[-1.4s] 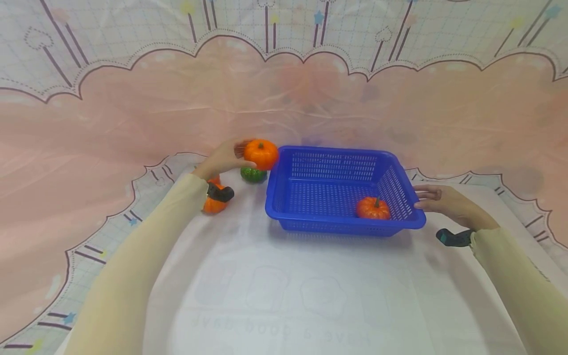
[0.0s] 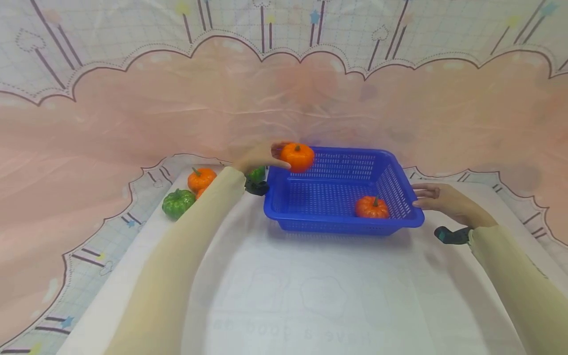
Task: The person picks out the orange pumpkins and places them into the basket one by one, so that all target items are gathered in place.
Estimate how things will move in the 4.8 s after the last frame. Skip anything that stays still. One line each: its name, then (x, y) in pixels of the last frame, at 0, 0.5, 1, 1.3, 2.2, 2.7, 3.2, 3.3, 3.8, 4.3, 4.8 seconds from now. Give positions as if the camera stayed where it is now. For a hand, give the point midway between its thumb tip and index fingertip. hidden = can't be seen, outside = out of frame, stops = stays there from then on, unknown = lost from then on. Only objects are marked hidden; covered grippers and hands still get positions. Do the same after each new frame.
small orange pumpkin: hidden (317, 160) (330, 164) (336, 166) (357, 171) (366, 173) (366, 176) (366, 177) (363, 182) (360, 183) hidden

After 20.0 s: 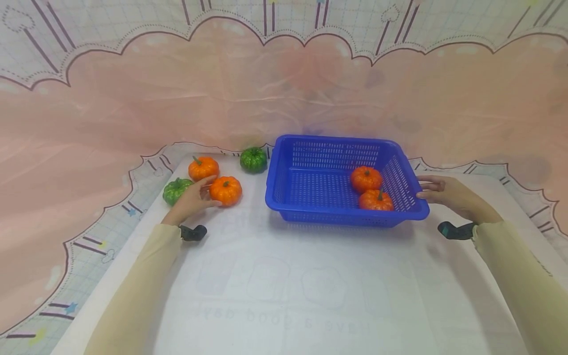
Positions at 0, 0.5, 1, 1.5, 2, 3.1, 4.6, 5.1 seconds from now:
small orange pumpkin: (225, 191) (226, 191) (226, 191) (226, 190) (224, 185) (219, 160) (246, 135) (265, 135)
left hand: (213, 189) (214, 190) (214, 191) (215, 189) (213, 184) (210, 159) (235, 133) (255, 133)

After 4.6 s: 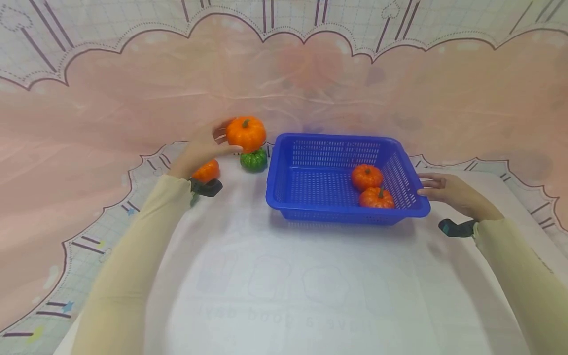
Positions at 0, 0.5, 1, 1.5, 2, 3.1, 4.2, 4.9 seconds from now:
small orange pumpkin: (246, 134) (265, 133) (284, 135) (303, 138) (320, 144) (340, 159) (349, 171) (349, 178)
left hand: (235, 132) (255, 131) (274, 133) (292, 136) (309, 142) (330, 157) (341, 167) (339, 174)

